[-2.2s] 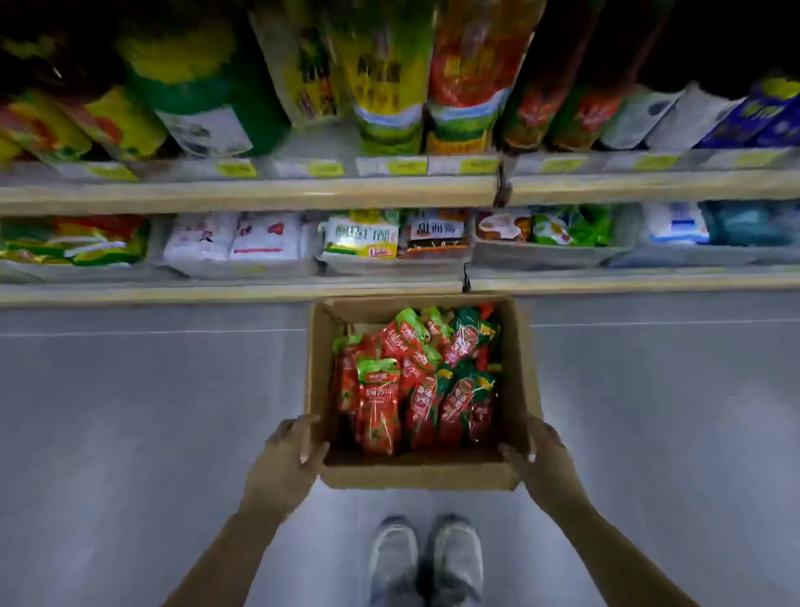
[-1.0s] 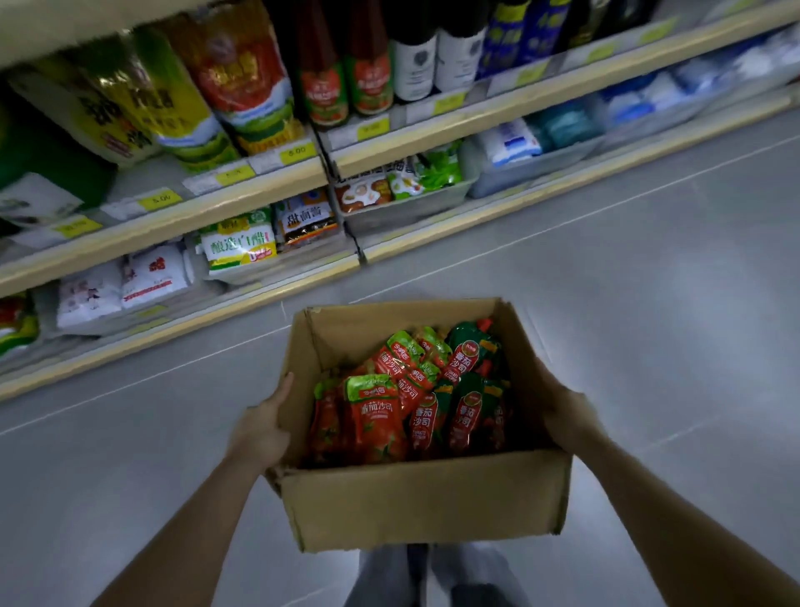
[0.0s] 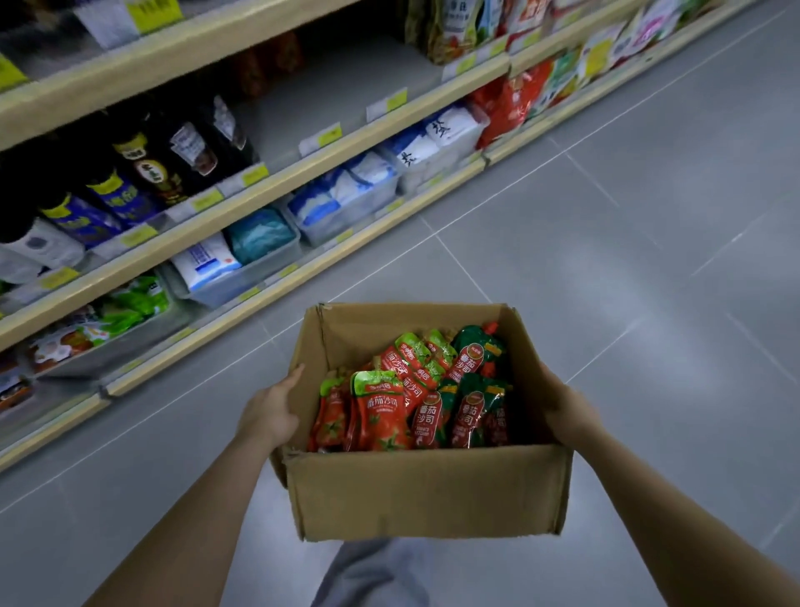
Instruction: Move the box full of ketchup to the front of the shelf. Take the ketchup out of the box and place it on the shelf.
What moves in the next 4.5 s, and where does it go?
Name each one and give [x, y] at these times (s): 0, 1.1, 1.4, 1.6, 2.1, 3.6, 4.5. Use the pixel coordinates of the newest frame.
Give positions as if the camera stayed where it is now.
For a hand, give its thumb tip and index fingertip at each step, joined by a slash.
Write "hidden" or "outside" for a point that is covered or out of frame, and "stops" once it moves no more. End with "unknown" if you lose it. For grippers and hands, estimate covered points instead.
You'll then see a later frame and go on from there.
open cardboard box: [422, 423] [488, 278] [466, 273] [448, 261] [453, 243] [417, 215] [417, 215]
dark green ketchup pouch with red cap: [469, 414] [469, 414] [469, 414] [469, 414] [469, 414] [469, 414] [465, 198]
left hand: [284, 411]/[299, 356] [413, 317]/[399, 285] [407, 323]/[391, 291] [391, 308]/[375, 277] [405, 274]/[388, 258] [432, 246]/[425, 232] [455, 213]/[445, 202]
right hand: [550, 403]/[537, 371] [553, 235]/[531, 210] [528, 245]/[516, 214] [508, 234]/[500, 204] [512, 214]/[503, 201] [459, 232]/[464, 232] [442, 178]/[444, 176]

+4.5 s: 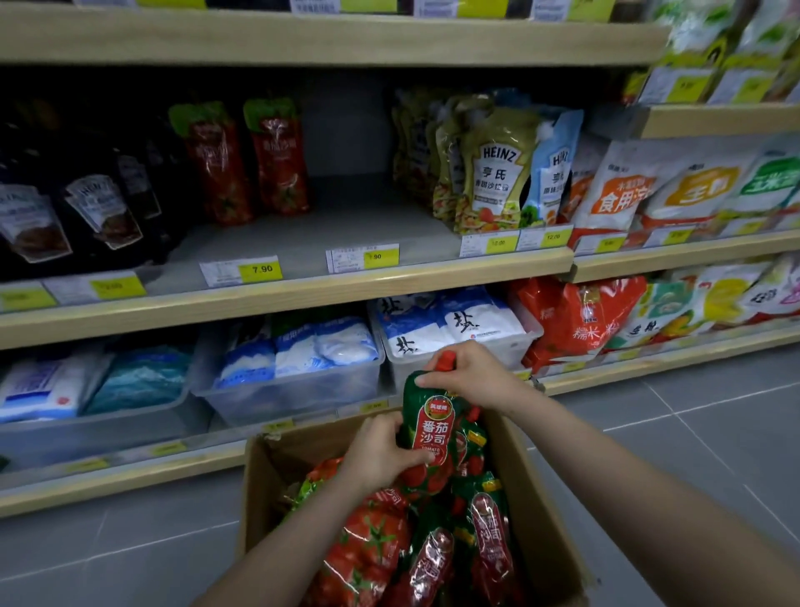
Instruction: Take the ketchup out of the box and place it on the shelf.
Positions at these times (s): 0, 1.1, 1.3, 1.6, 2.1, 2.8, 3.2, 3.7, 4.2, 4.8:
dark green ketchup pouch with red cap: [431, 432] [459, 281] [446, 204] [416, 169] [412, 182] [402, 167] [392, 172] stops
dark green ketchup pouch with red cap: [471, 448] [471, 448] [471, 448] [471, 448] [471, 448] [471, 448] [471, 448] [471, 448] [471, 448] [456, 438]
left hand: [438, 454]/[429, 426] [349, 271]/[337, 243] [330, 262]/[317, 249] [329, 263]/[317, 246] [331, 265]/[320, 241] [330, 263]/[319, 242] [327, 263]/[318, 241] [426, 408]/[431, 382] [457, 434]/[441, 409] [449, 408]/[452, 410]
right hand: [415, 380]/[424, 380] [449, 301]/[455, 277] [434, 232]/[442, 202] [407, 192]/[417, 162] [397, 208]/[430, 179] [383, 194]/[414, 173] [404, 210]/[431, 181] [484, 411]/[489, 379] [498, 451]/[502, 411] [485, 445]/[495, 406]

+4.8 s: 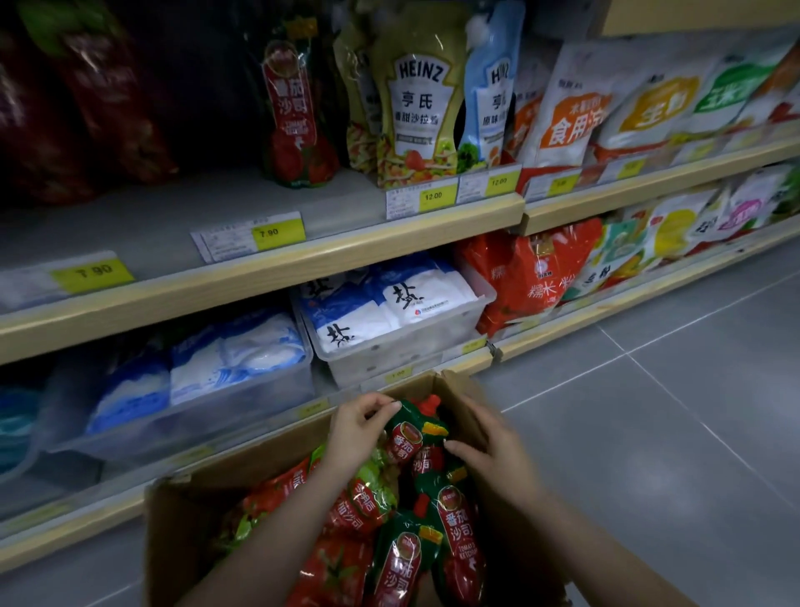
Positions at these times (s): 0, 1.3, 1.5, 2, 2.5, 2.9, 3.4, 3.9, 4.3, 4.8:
dark green ketchup pouch with red cap: [410, 438] [362, 165] [322, 80] [325, 116] [322, 120] [308, 109] [301, 115] stops
dark green ketchup pouch with red cap: [458, 532] [458, 532] [458, 532] [458, 532] [458, 532] [458, 532] [458, 532] [458, 532] [458, 532] [449, 510]
left hand: [398, 403]/[402, 406] [218, 238]/[192, 203] [231, 260]/[201, 238] [235, 259]/[201, 234] [233, 255]/[200, 231] [233, 258]/[200, 230] [241, 256]/[213, 229] [394, 438]/[400, 409] [436, 468]/[438, 432] [436, 444]/[440, 435]
right hand: [444, 441]/[451, 392] [349, 201]/[357, 161] [313, 120]/[319, 63] [313, 137]/[325, 104] [299, 164]/[336, 131] [288, 155]/[323, 126] [354, 196]/[375, 155] [468, 439]/[465, 401] [476, 448]/[465, 413] [476, 449]/[464, 414]

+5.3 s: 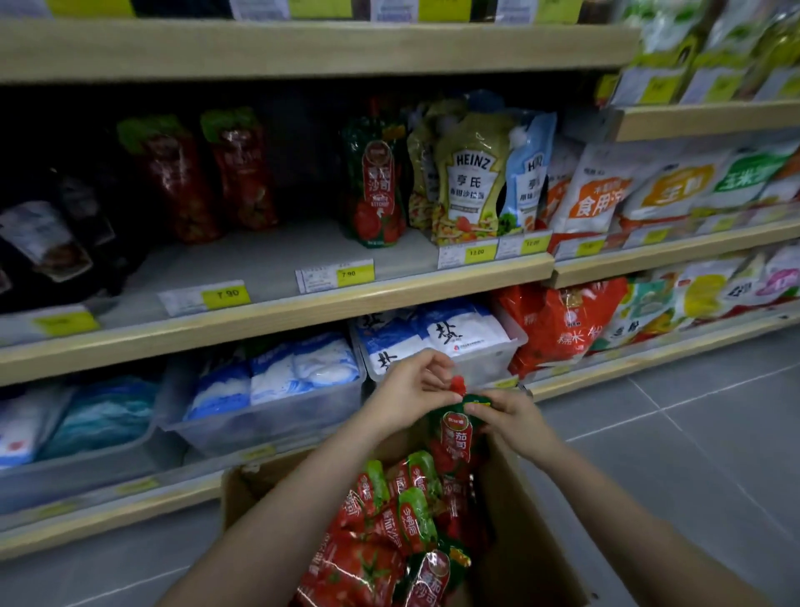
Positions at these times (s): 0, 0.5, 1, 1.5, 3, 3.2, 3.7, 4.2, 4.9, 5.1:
dark green ketchup pouch with red cap: [456, 438] [406, 389] [397, 376] [397, 353] [400, 196] stops
dark green ketchup pouch with red cap: [456, 507] [456, 507] [456, 507] [456, 507] [456, 507] [456, 507] [456, 507] [456, 507] [453, 453] [452, 435]
left hand: [461, 400]/[455, 367] [407, 416]/[404, 391] [423, 434]/[403, 384] [422, 411]/[393, 364] [331, 282]/[311, 277] [330, 281]/[310, 278] [359, 333]/[349, 300] [410, 467]/[412, 448] [431, 452]/[422, 463] [438, 439]/[434, 448]
right hand: [466, 407]/[456, 400] [408, 335]/[402, 332] [396, 318]/[398, 317] [394, 358]/[397, 338] [392, 221]/[402, 194] [393, 222]/[407, 194] [449, 303]/[452, 277] [485, 462]/[484, 425] stops

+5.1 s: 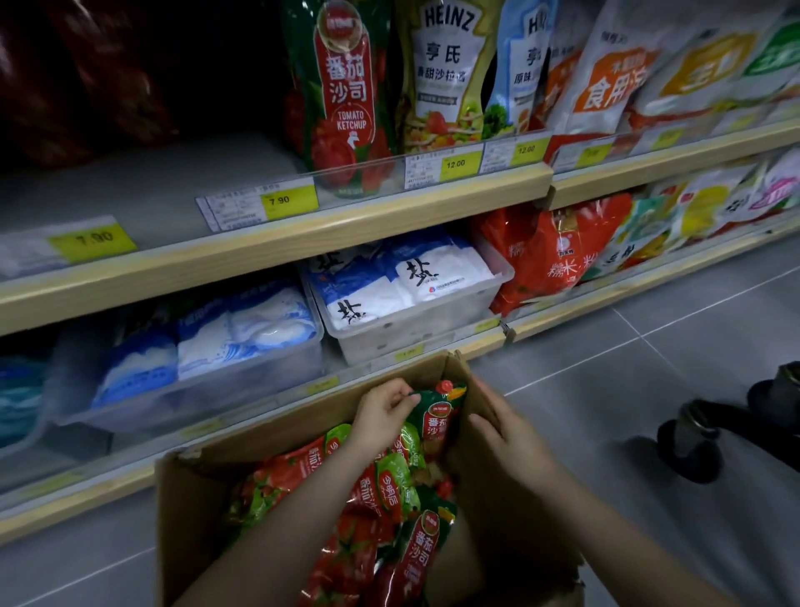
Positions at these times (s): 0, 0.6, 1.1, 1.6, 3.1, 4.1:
dark green ketchup pouch with red cap: [435, 419] [382, 401] [307, 349] [182, 353] [179, 69] [220, 81]
left hand: [416, 395]/[411, 407] [363, 337]/[359, 340] [343, 380]/[327, 338] [254, 383]/[241, 347] [105, 213]/[78, 238] [108, 210]/[76, 238]
right hand: [470, 414]/[467, 372] [403, 324]/[407, 326] [334, 269]/[336, 265] [213, 239]/[248, 280] [172, 110]/[180, 51] [190, 131]/[238, 93]

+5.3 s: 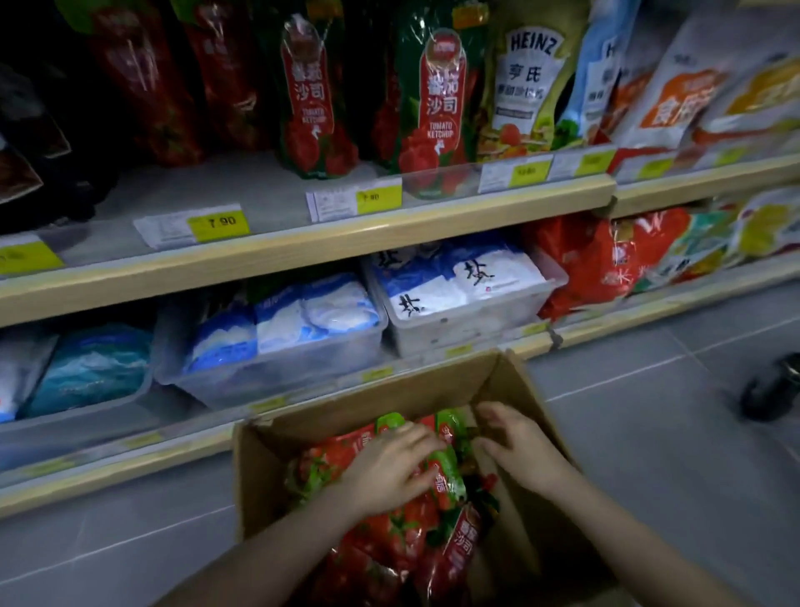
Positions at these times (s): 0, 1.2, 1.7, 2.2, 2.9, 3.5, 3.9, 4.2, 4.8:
dark green ketchup pouch with red cap: [455, 548] [458, 537] [468, 532] [432, 441] [383, 386] [294, 297] [273, 279] [290, 277] [366, 279]
left hand: [438, 464]/[443, 443] [427, 514]/[427, 486] [428, 514]/[427, 460] [437, 455]/[429, 422] [399, 423]/[386, 368] [360, 329]/[342, 306] [358, 311]/[327, 287] [359, 328]/[327, 290] [389, 354]/[361, 301]
right hand: [474, 441]/[472, 407] [468, 493]/[457, 461] [457, 480]/[459, 477] [415, 384]/[417, 374] [379, 277]/[389, 287] [386, 313]/[406, 314] [371, 312]/[377, 332] [373, 323]/[393, 331] [355, 289]/[366, 252]

